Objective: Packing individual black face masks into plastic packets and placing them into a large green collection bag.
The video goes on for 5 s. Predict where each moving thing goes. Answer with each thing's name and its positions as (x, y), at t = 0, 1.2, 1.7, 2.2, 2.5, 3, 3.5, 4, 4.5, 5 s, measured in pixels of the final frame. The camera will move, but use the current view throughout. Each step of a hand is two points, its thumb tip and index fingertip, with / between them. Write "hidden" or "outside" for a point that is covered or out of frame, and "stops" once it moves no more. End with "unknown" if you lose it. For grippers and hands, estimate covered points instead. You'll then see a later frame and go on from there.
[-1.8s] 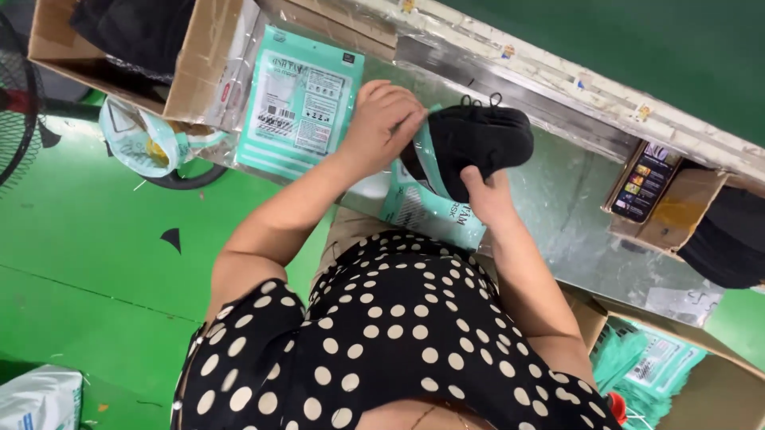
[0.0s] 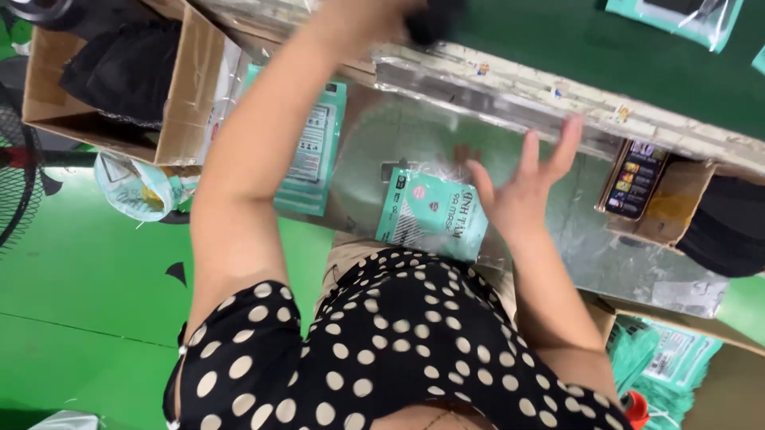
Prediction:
stack of black face masks: (433, 20) (459, 147) (442, 144) (435, 154) (444, 155) (451, 138) (434, 155) (411, 177) (409, 183) (643, 23)
teal plastic mask packet: (305, 141) (305, 141) (291, 92) (295, 91) (345, 94) (379, 151) (428, 175) (457, 175) (422, 182) (647, 8)
left hand: (421, 72)/(451, 57) (292, 77)/(279, 61) (284, 67)/(268, 56) (286, 69)/(271, 61) (357, 109)/(357, 100) (407, 144)/(400, 109) (422, 146)/(422, 148) (421, 151)/(417, 144) (418, 147)/(413, 144) outside
right hand: (478, 159)/(523, 129) (444, 153)/(444, 132) (439, 157)/(453, 121) (436, 157)/(441, 133) (426, 182)/(429, 135) (422, 168)/(424, 147) (408, 189)/(409, 183) (426, 175)/(436, 151) (429, 172)/(444, 171) (510, 159)/(502, 153)

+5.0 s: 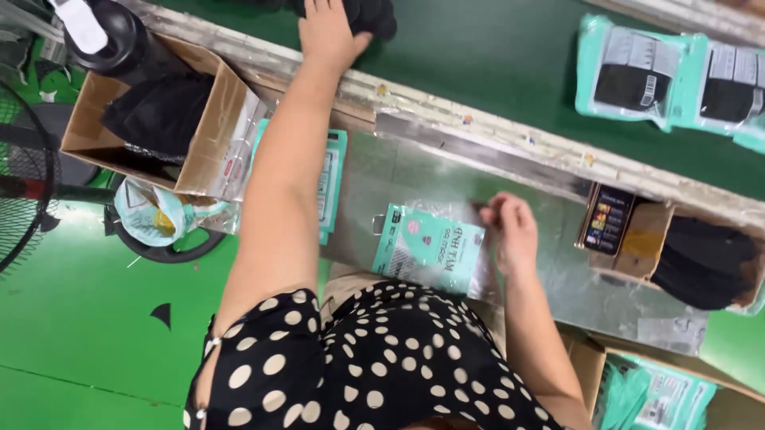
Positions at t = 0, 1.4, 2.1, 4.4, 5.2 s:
stack of black face masks: (362, 16) (464, 208) (469, 179) (622, 75) hidden
teal plastic mask packet: (325, 179) (325, 179) (386, 144) (627, 98) (627, 98)
stack of black face masks: hidden hidden hidden (441, 102) (471, 195)
left hand: (355, 31)/outside (359, 152)/(367, 139) (390, 195)/(403, 189) (454, 116)/(490, 77) (394, 168)/(402, 146)
right hand: (513, 202)/(505, 197) (459, 209)/(462, 183) (450, 208)/(449, 192) (476, 191)/(515, 163) (463, 215)/(459, 195)

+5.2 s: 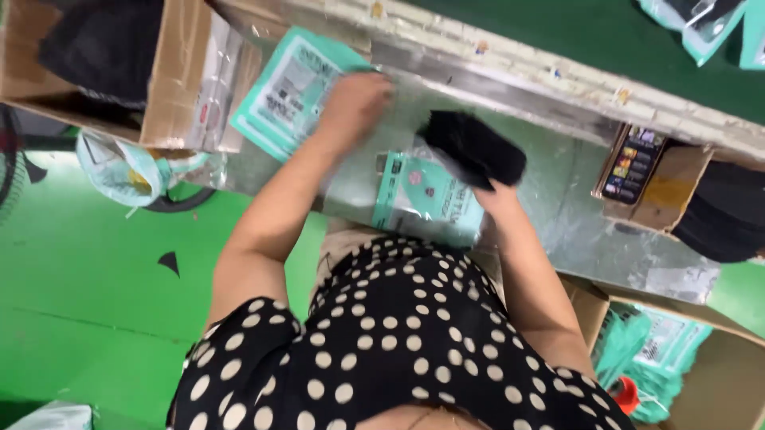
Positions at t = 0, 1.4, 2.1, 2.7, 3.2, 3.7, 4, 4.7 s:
stack of black face masks: (475, 148) (429, 175) (416, 180) (417, 148) hidden hidden hidden hidden
teal plastic mask packet: (296, 93) (405, 164) (424, 178) (430, 152) (665, 14) hidden hidden hidden
stack of black face masks: hidden hidden hidden hidden outside outside outside (463, 136)
left hand: (391, 115)/(400, 89) (434, 139)/(438, 142) (445, 148)/(434, 143) (417, 120)/(416, 104) (434, 83)/(419, 19) (426, 73)/(426, 21) (405, 6)/outside (440, 177)/(479, 162)
right hand: (465, 170)/(462, 147) (433, 179)/(431, 169) (446, 158)/(447, 151) (482, 154)/(487, 158) (434, 156)/(440, 139) (445, 156)/(452, 141) (446, 168)/(453, 153) (473, 163)/(488, 137)

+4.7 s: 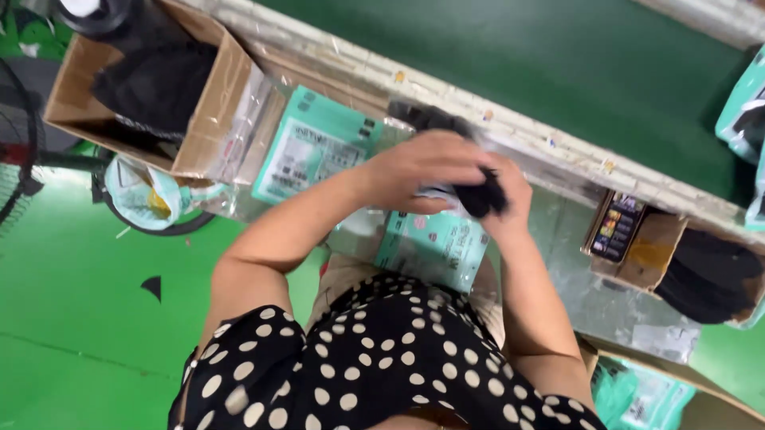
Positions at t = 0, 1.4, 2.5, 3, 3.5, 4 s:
stack of black face masks: (460, 167) (447, 178) (490, 223) (535, 377) outside outside
teal plastic mask packet: (317, 149) (317, 149) (426, 183) (510, 320) outside outside
left hand: (440, 205)/(476, 192) (331, 116)/(321, 108) (400, 228)/(410, 226) (467, 349)/(480, 353) outside outside
right hand: (471, 194)/(484, 169) (446, 192)/(453, 186) (462, 226)/(472, 220) (474, 356)/(482, 344) outside outside

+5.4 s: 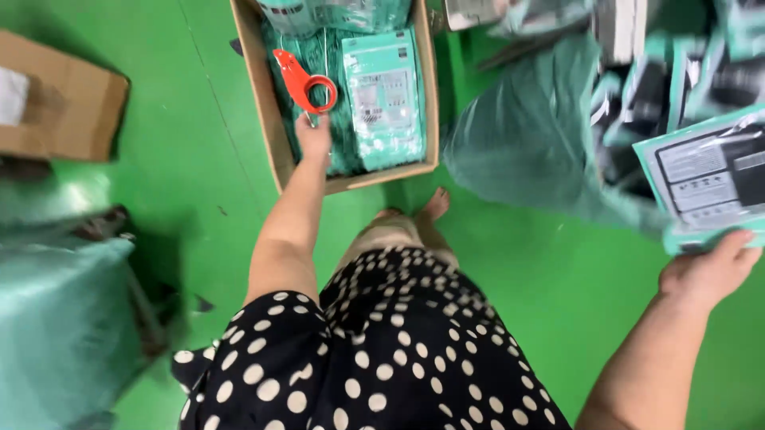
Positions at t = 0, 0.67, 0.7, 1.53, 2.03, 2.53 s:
stack of black face masks: (744, 167) (712, 185) (707, 189) (737, 149) stops
teal plastic mask packet: (711, 177) (693, 192) (689, 195) (711, 159) stops
orange tape dispenser: (306, 86) (327, 133) (338, 136) (428, 30) (445, 8) (445, 8)
filled teal mask packet: hidden outside outside outside (716, 77) (591, 302)
left hand: (326, 113)/(312, 107) (332, 145)/(326, 135) (338, 148)/(329, 135) (404, 7)/outside (589, 79)/(587, 25) unknown
right hand: (759, 234)/(752, 214) (711, 242)/(727, 242) (708, 245)/(724, 243) outside (667, 91)/(747, 12) (536, 316)/(602, 290)

